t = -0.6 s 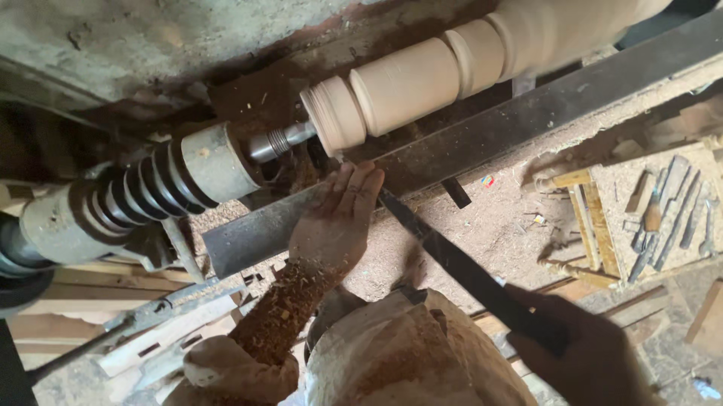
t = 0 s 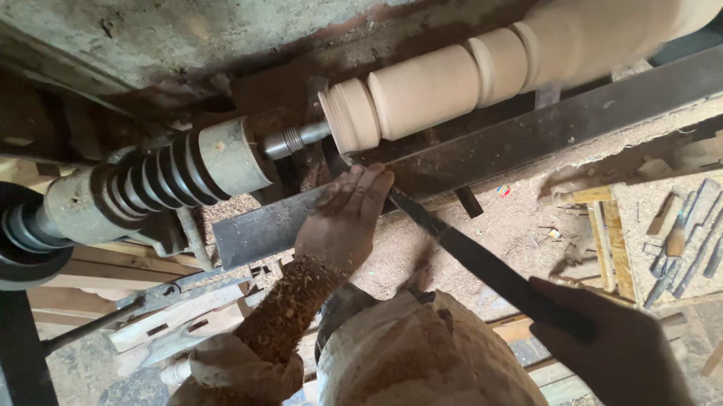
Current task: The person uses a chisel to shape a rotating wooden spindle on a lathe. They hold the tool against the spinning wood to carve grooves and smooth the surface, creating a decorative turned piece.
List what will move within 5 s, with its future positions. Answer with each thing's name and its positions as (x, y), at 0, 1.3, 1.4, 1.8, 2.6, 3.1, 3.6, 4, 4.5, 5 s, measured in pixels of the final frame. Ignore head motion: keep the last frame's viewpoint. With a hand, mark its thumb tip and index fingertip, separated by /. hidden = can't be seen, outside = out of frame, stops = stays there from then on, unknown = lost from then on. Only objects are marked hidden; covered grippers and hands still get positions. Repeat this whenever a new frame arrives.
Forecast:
long black-handled turning chisel: (464, 250) (424, 290) (433, 285) (474, 244) (421, 296) (452, 264) (420, 289) (410, 296) (424, 285) (464, 256)
right hand: (539, 331)/(546, 292) (447, 393)/(470, 345) (465, 387)/(484, 336) (539, 327)/(540, 283) (446, 397)/(469, 352) (513, 361)/(518, 311) (451, 395)/(466, 342) (427, 404)/(449, 357) (466, 389)/(477, 344) (529, 342)/(531, 294)

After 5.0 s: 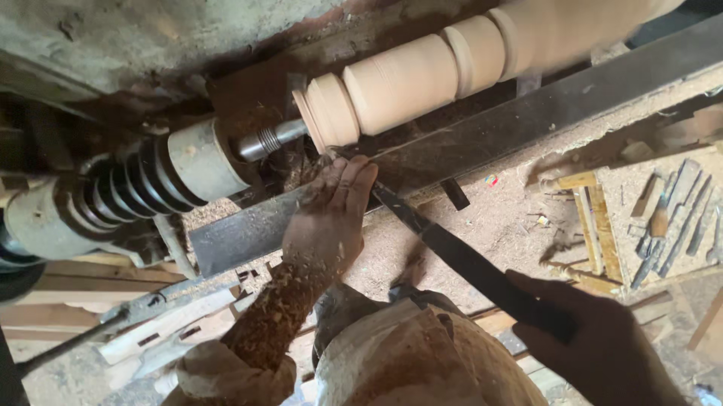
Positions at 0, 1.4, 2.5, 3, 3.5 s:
long black-handled turning chisel: (451, 248) (461, 218) (422, 264) (396, 291) (397, 273)
left hand: (348, 196)/(366, 162) (347, 205)/(365, 156) (347, 207)/(362, 165) (353, 226)/(362, 194) (326, 285)/(334, 255)
right hand: (519, 331)/(519, 282) (539, 281)/(531, 236) (467, 360)/(485, 309) (413, 388)/(439, 345) (407, 361)/(420, 346)

